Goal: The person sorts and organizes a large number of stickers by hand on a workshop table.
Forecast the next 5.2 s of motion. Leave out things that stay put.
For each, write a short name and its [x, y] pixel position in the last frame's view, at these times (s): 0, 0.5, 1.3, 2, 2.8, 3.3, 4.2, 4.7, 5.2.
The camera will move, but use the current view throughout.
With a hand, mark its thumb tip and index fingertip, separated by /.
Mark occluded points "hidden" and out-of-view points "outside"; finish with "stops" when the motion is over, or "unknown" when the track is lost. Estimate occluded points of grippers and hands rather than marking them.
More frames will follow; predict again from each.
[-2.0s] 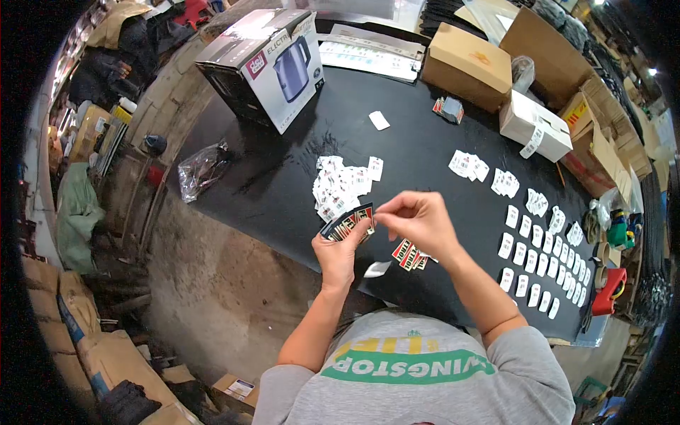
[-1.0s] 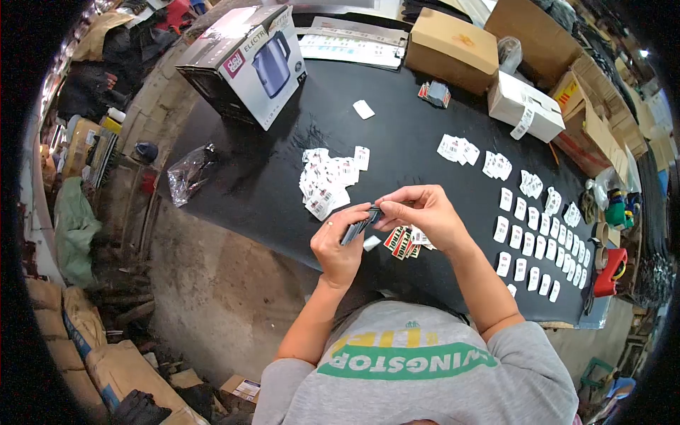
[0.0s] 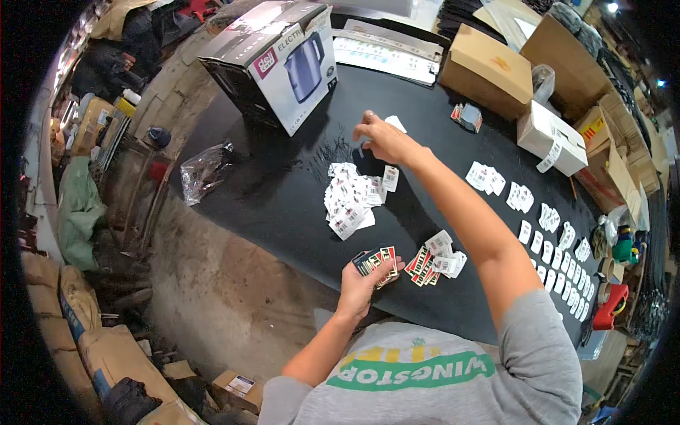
stack of red and black printed tags: [376, 263] [362, 244] [378, 259] [409, 272] [375, 261] [376, 253] [367, 243] [390, 263] [407, 272]
white barcode tag: [395, 123] [406, 166] [425, 275] [433, 245] hidden hidden hidden hidden hidden
white barcode tag: [390, 177] [390, 177] [390, 177] [390, 177] [390, 177] [390, 177] [406, 253] [401, 258] [435, 265]
left hand: [393, 262]/[391, 258] [376, 240]/[375, 234] [395, 247]/[392, 237] [426, 273]/[422, 266] [380, 257]/[386, 245] [382, 247]/[388, 236] [389, 235]/[383, 234] [389, 249]/[405, 235] [426, 278]/[421, 274]
right hand: [365, 145]/[359, 136] [397, 137]/[394, 133] [416, 237]/[416, 225] [446, 200]/[446, 205] [353, 147]/[358, 142] [364, 142]/[374, 133] [409, 233]/[408, 227] [423, 234]/[415, 230] [447, 196]/[447, 201]

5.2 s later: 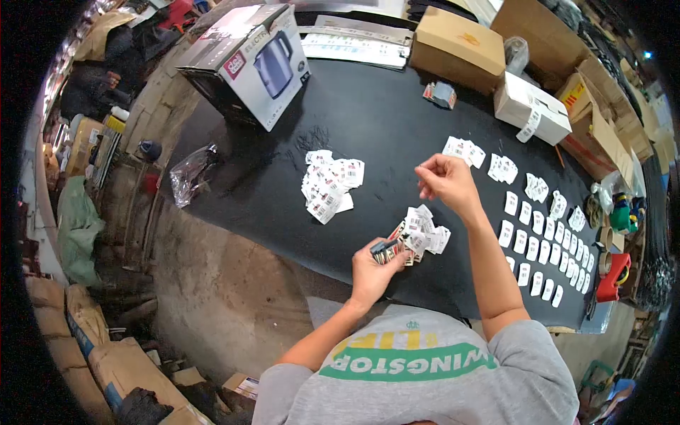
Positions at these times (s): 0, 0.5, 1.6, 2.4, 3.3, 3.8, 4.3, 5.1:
stack of red and black printed tags: [388, 250] [352, 249] [343, 233] [342, 222] [405, 222] [424, 242] [378, 256] [353, 236]
white barcode tag: hidden hidden [352, 111] [365, 253] [424, 228] [452, 240] [419, 217] hidden
left hand: [407, 254]/[401, 250] [362, 240]/[364, 233] [350, 223]/[357, 215] [360, 216]/[355, 212] [413, 216]/[416, 201] [439, 246]/[431, 240] [399, 259]/[392, 255] [356, 230]/[366, 221]
right hand: [419, 169]/[420, 175] [343, 146]/[346, 144] [355, 90]/[353, 91] [374, 217]/[376, 214] [430, 213]/[423, 200] [457, 177]/[456, 186] [391, 150]/[397, 143] [321, 106]/[323, 103]

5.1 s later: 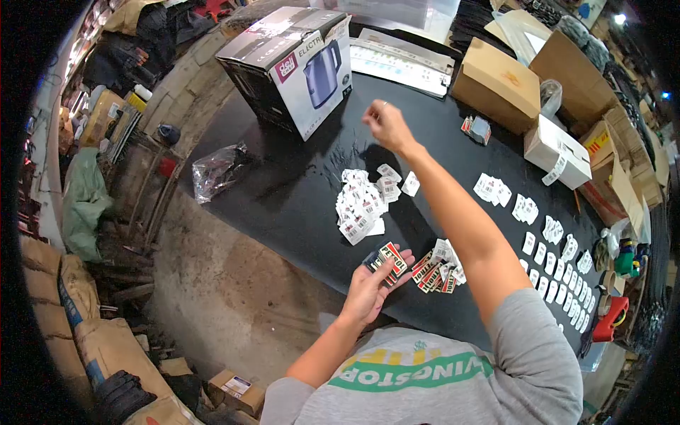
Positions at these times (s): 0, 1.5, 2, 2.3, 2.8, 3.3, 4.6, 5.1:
stack of red and black printed tags: [386, 262] [421, 254] [447, 285] [414, 292] [392, 279] [385, 266] [379, 265] [400, 275]
white barcode tag: hidden [438, 254] [473, 278] [465, 271] stops
white barcode tag: [410, 184] [410, 184] [410, 184] [410, 184] [410, 184] [415, 170] [390, 265] [416, 258]
left hand: [391, 258]/[399, 249] [429, 240]/[433, 237] [465, 295]/[460, 287] [435, 297]/[430, 289] [400, 275]/[406, 268] [392, 262]/[398, 256] [385, 257]/[393, 243] [414, 279]/[410, 271]
right hand: [364, 124]/[367, 122] [455, 236]/[447, 236] [477, 213]/[476, 219] [459, 200]/[465, 197] [382, 161]/[386, 155] [408, 124]/[405, 122] [405, 252]/[395, 237] [435, 208]/[435, 217]

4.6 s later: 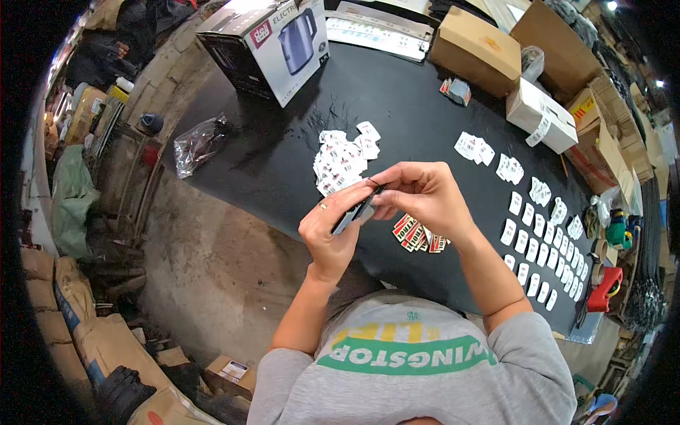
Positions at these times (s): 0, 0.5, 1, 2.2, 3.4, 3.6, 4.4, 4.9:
stack of red and black printed tags: [354, 212] [381, 232] [356, 243] [343, 232] [344, 219] [343, 212] [343, 204] [342, 210]
white barcode tag: [365, 212] [396, 212] [389, 205] stops
white barcode tag: hidden hidden hidden hidden [406, 105] [381, 85] [398, 226] [397, 227]
left hand: [361, 205]/[367, 187] [396, 235]/[392, 227] [373, 241]/[365, 227] [366, 231]/[359, 222] [351, 212]/[357, 205] [353, 203]/[357, 199] [365, 200]/[360, 195] [365, 201]/[358, 198]
right hand: [380, 195]/[369, 182] [412, 159]/[414, 169] [387, 134]/[389, 122] [357, 131]/[355, 123] [389, 80]/[381, 76] [392, 65]/[385, 62] [373, 195]/[374, 197] [379, 194]/[380, 199]

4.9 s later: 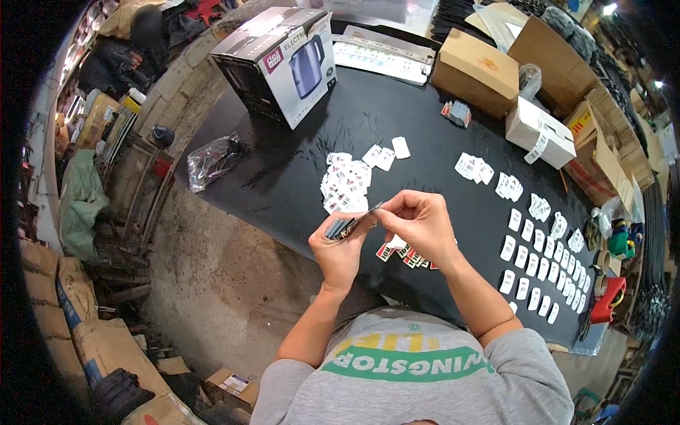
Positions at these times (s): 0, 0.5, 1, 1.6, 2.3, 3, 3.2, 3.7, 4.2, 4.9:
stack of red and black printed tags: [346, 226] [373, 233] [388, 257] [355, 245] [359, 223] [346, 228] [360, 225] [364, 242] [364, 264] [354, 235]
white barcode tag: [396, 241] [388, 242] [408, 237] [407, 230] [407, 230] hidden hidden hidden hidden hidden
white barcode tag: [401, 148] [401, 148] [401, 148] [401, 148] [395, 188] [386, 245] [383, 258] [408, 231] [414, 253] [414, 253]
white barcode tag: [385, 159] [385, 159] [385, 159] [385, 159] [385, 159] [385, 159] [385, 159] [385, 159] [385, 159] [400, 141]
left hand: [368, 218]/[362, 216] [379, 220]/[382, 213] [404, 265]/[395, 260] [364, 238]/[367, 232] [368, 220]/[368, 213] [368, 216]/[363, 210] [369, 217]/[370, 206] [384, 236]/[381, 229] [378, 261]/[373, 251] [360, 228]/[369, 224]
right hand: [381, 212]/[382, 216] [402, 207]/[394, 209] [409, 197]/[417, 202] [371, 116]/[373, 111] [407, 117]/[405, 116] [384, 202]/[384, 188] [389, 210]/[382, 195] [412, 183]/[410, 188] [399, 163]/[405, 163] [383, 102]/[385, 103]

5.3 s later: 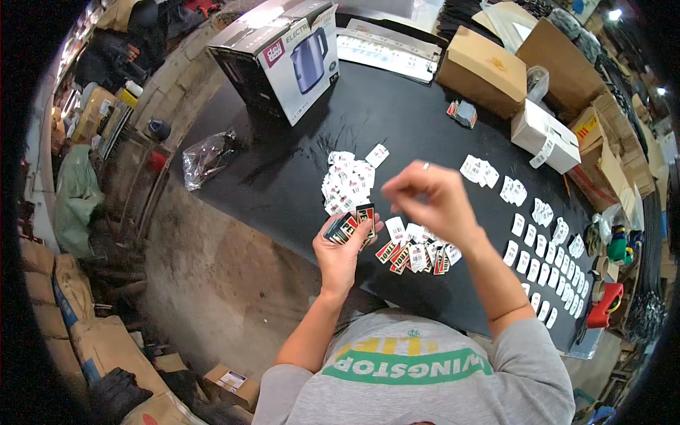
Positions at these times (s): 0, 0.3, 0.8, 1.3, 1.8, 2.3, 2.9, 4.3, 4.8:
stack of red and black printed tags: [350, 226] [353, 229] [363, 240] [374, 253] [350, 262] [357, 249] [355, 234] [373, 242] [377, 261]
white barcode tag: [405, 164] [403, 191] [402, 224] [400, 254] [415, 239] [415, 239] [415, 239] hidden hidden
white barcode tag: [377, 155] [377, 155] [377, 155] [377, 155] [377, 155] [377, 155] [407, 118] hidden [412, 237]
left hand: [368, 221]/[366, 216] [373, 222]/[368, 217] [371, 224]/[378, 211] [395, 255]/[391, 246] [374, 261]/[368, 251] [362, 245]/[372, 237] [367, 230]/[370, 224] [375, 228]/[380, 221] [391, 267]/[382, 264]
right hand: [397, 191]/[392, 187] [391, 216]/[387, 211] [398, 214]/[387, 207] [426, 177]/[425, 182] [395, 147]/[402, 144] [372, 107]/[374, 106] [418, 104]/[413, 103] [399, 215]/[396, 215] [411, 189]/[415, 193]

